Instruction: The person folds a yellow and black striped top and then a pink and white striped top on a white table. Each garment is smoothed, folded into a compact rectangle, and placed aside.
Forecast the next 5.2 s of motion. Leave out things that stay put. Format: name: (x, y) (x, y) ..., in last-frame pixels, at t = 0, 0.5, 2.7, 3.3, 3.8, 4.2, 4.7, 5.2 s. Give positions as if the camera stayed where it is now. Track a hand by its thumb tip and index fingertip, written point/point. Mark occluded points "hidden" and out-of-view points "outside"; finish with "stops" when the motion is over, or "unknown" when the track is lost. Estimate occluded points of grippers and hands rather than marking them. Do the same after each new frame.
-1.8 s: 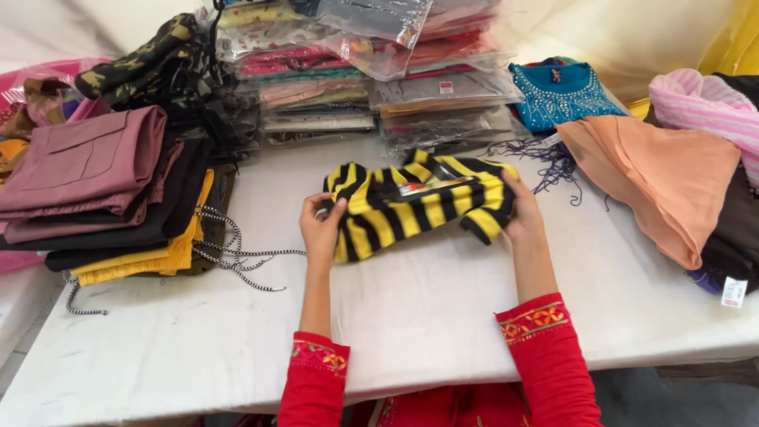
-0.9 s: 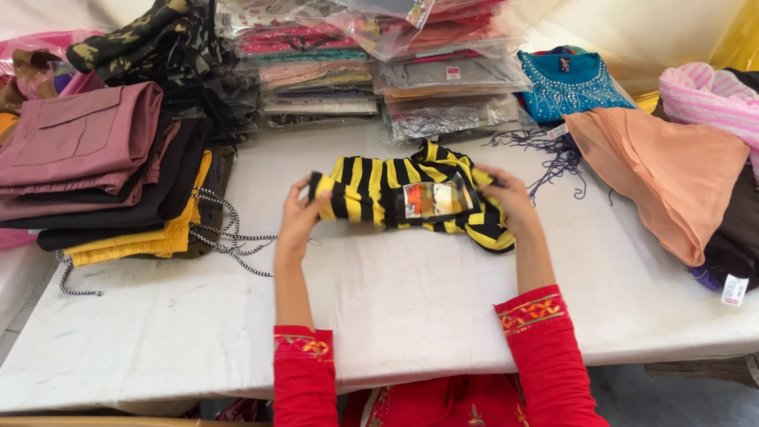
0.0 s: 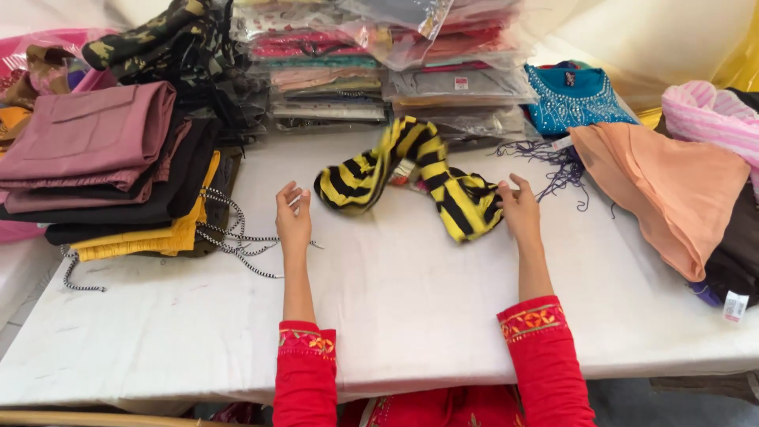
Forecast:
yellow and black striped top: (413, 166) (408, 164) (534, 297) (478, 100) (448, 285) (444, 284) (442, 289) (439, 271)
left hand: (306, 191)/(294, 184) (377, 217)/(358, 182) (331, 295)/(331, 283) (273, 126)/(252, 118) (336, 386)/(357, 357) (373, 236)/(346, 222) (357, 265)/(356, 237) (295, 200)/(290, 188)
right hand: (502, 183)/(511, 177) (457, 221)/(444, 196) (757, 186)/(749, 186) (715, 69)/(692, 45) (602, 321)/(575, 296) (493, 182)/(498, 168) (484, 195)/(483, 185) (502, 175)/(522, 149)

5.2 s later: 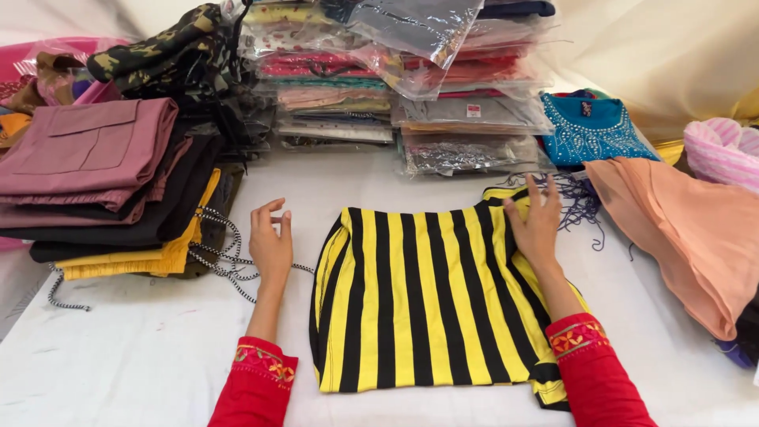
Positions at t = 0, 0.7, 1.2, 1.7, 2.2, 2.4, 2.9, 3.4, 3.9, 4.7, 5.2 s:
yellow and black striped top: (436, 297) (437, 298) (437, 304) (438, 300) (433, 299) (435, 291) (439, 290) (439, 283) (439, 285) (443, 265) (441, 268)
left hand: (291, 216)/(287, 203) (342, 228)/(338, 223) (341, 210)/(337, 210) (368, 215)/(362, 198) (355, 216)/(354, 210) (343, 208)/(343, 202) (354, 206)/(333, 185) (378, 369)/(379, 305) (333, 368)/(328, 358) (334, 298)/(326, 280) (335, 337)/(337, 320)
right hand: (506, 201)/(528, 175) (493, 217)/(504, 198) (500, 219)/(515, 196) (492, 213)/(507, 188) (528, 207)/(539, 208) (548, 199)/(557, 200) (596, 195)/(609, 181) (574, 316)/(572, 281) (578, 417)/(563, 331) (596, 278)/(578, 273) (574, 332)/(567, 313)

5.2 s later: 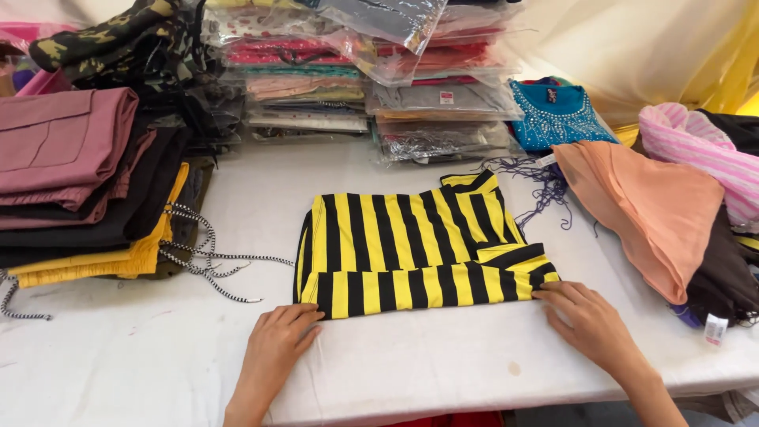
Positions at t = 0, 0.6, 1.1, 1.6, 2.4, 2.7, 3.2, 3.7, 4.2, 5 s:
yellow and black striped top: (421, 255) (418, 274) (428, 284) (422, 286) (424, 281) (418, 288) (427, 289) (423, 286) (434, 297) (423, 296)
left hand: (319, 331)/(319, 313) (291, 341)/(297, 331) (330, 272)/(320, 269) (327, 231)/(326, 207) (303, 219)/(304, 212) (308, 225)/(304, 220) (316, 227)/(310, 224) (324, 224)/(316, 220) (311, 270)/(326, 260) (322, 269)/(307, 258)
right hand: (548, 309)/(541, 291) (567, 311)/(565, 302) (530, 226)/(528, 221) (486, 220)/(479, 177) (504, 211)/(499, 177) (522, 202)/(533, 200) (514, 208)/(525, 194) (479, 214)/(482, 197) (525, 252)/(522, 244) (492, 248)/(496, 217)

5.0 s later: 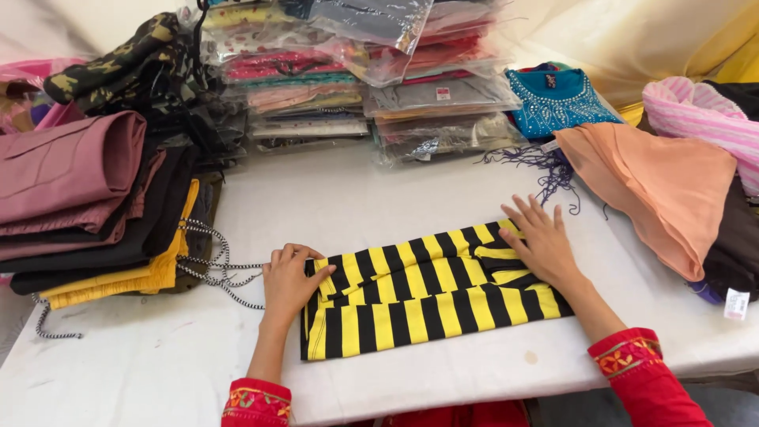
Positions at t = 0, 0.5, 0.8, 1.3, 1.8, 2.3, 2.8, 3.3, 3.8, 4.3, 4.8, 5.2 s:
yellow and black striped top: (433, 291) (440, 294) (440, 294) (451, 286) (483, 258) (511, 266) (516, 272) (517, 267) (516, 267) (520, 273) (510, 273) (510, 265)
left hand: (332, 269)/(317, 260) (317, 266)/(297, 252) (322, 337)/(286, 323) (336, 347)/(304, 351) (520, 295)/(506, 284) (572, 323)/(573, 311) (519, 261)/(507, 228) (517, 281)/(496, 238) (522, 281)/(502, 237) (476, 331)/(487, 325) (586, 330)/(572, 276) (574, 278)/(571, 276)
right hand: (500, 239)/(503, 208) (521, 214)/(525, 189) (399, 227)/(390, 223) (310, 280)/(311, 259) (498, 205)/(485, 202) (542, 217)/(546, 195) (567, 288)/(570, 260) (601, 290)/(600, 281) (595, 299)/(594, 284) (610, 312)/(602, 303) (618, 325)/(615, 298) (587, 311)/(620, 247)

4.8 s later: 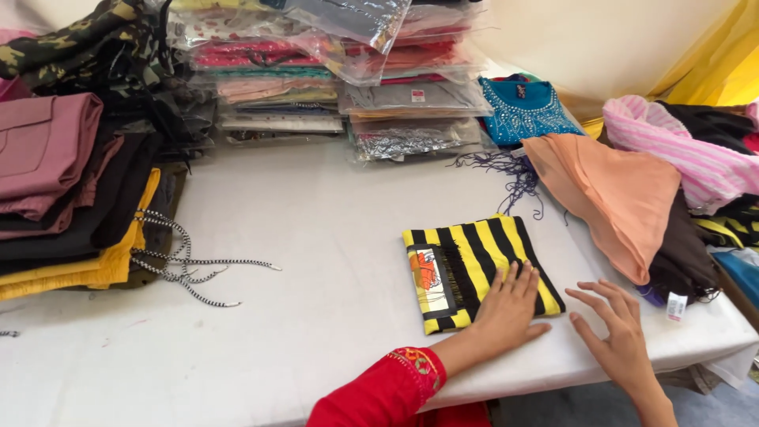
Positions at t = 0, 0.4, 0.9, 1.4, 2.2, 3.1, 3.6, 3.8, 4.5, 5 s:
yellow and black striped top: (477, 270) (477, 262) (474, 285) (411, 282) (411, 277) (410, 274) (414, 245) (433, 213) (584, 129) (527, 160)
left hand: (545, 324)/(534, 273) (534, 274)/(532, 272) (415, 216)/(440, 224) (362, 229)/(353, 206) (364, 220)/(355, 206) (369, 233)/(350, 229) (378, 207)/(356, 187) (405, 189)/(376, 151) (551, 96)/(540, 44) (536, 185)/(518, 166)
right hand: (573, 319)/(571, 293) (546, 305)/(576, 245) (532, 252)/(521, 230) (451, 213)/(453, 194) (441, 210)/(440, 189) (434, 235)/(450, 225) (455, 198)/(456, 197) (484, 180)/(489, 176) (641, 87)/(654, 89) (506, 164)/(517, 144)

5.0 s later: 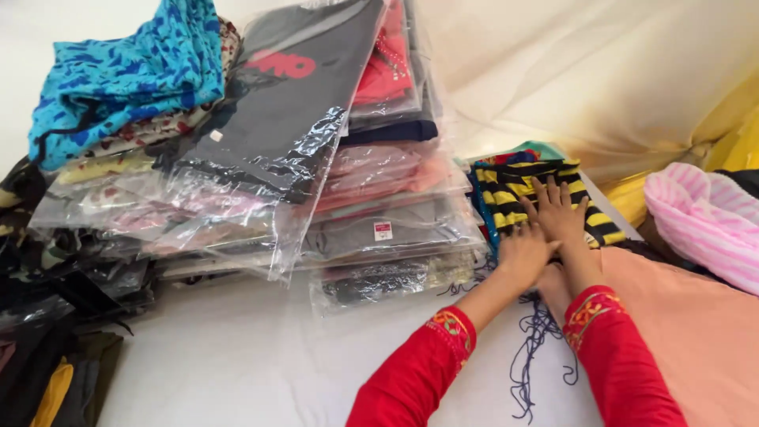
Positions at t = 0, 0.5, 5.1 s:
yellow and black striped top: (546, 204) (526, 226) (526, 226)
left hand: (557, 244)/(533, 217) (500, 361)/(503, 313) unknown
right hand: (521, 206)/(534, 179) (550, 174)/(572, 156) (322, 359)/(340, 319)

